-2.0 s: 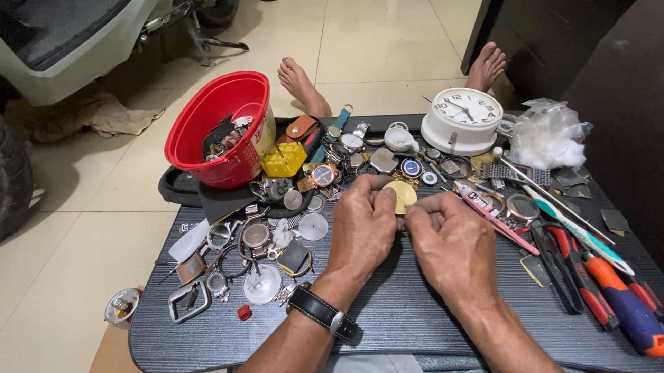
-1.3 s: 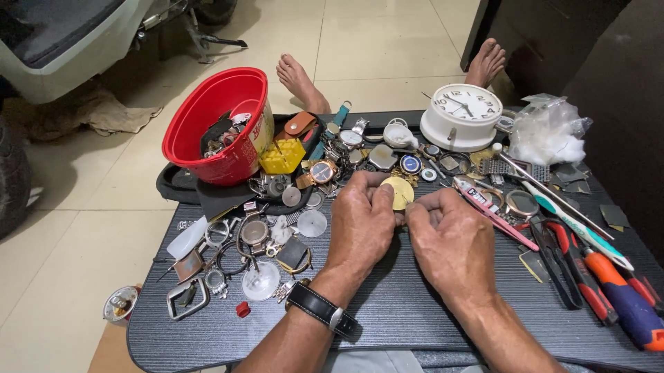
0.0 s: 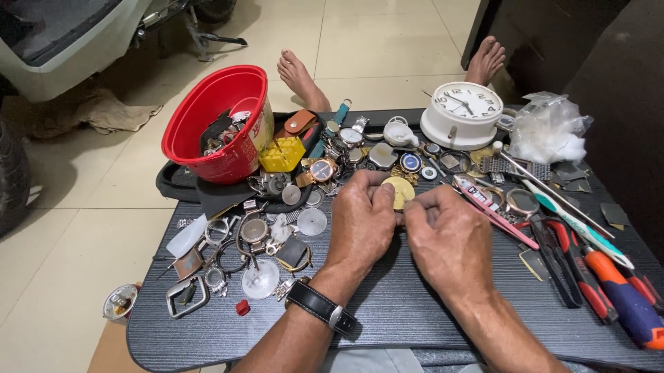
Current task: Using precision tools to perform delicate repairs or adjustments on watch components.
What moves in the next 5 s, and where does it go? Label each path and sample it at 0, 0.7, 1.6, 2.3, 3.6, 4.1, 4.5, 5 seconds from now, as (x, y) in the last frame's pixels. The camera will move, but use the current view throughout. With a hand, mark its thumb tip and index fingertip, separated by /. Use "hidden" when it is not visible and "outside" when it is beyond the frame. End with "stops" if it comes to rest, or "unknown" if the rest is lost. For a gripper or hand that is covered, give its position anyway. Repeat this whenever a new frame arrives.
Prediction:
right hand: (421, 208)/(414, 212) (418, 212)/(418, 217) (417, 215)/(413, 218) (411, 218)/(407, 221) (415, 213)/(416, 221) (416, 213)/(413, 217) (414, 215)/(409, 218) (419, 211)/(414, 212)

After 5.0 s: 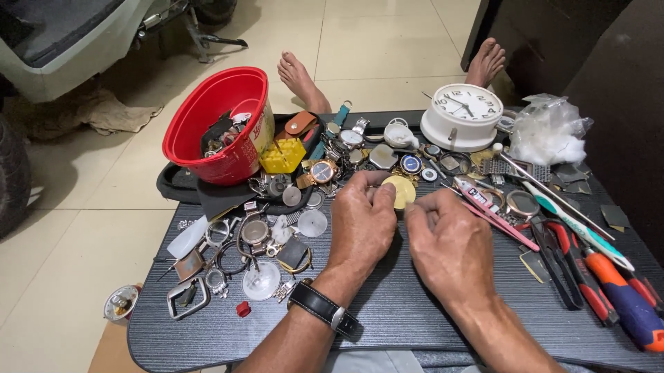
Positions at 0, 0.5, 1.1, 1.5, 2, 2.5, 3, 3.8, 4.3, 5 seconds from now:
left hand: (386, 190)/(387, 178) (389, 191)/(389, 180) (389, 190)/(388, 180) (385, 190)/(387, 179) (383, 191)/(388, 179) (383, 191)/(399, 182) stops

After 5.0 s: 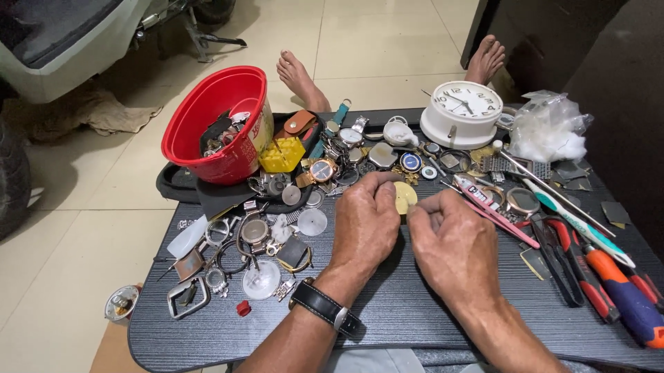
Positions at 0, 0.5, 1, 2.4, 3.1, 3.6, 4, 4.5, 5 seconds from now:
left hand: (389, 189)/(400, 182) (388, 188)/(398, 182) (386, 187)/(399, 182) (387, 187)/(398, 181) (385, 188)/(406, 184) (398, 199)/(402, 182) (384, 193)/(399, 177) (387, 197)/(404, 180) (390, 197)/(408, 182)
right hand: (419, 215)/(420, 221) (418, 218)/(418, 222) (417, 220)/(418, 226) (420, 216)/(419, 222) (425, 202)/(422, 204) (430, 197)/(433, 191) (426, 206)/(423, 205) (425, 208)/(422, 209) (422, 209)/(417, 211)

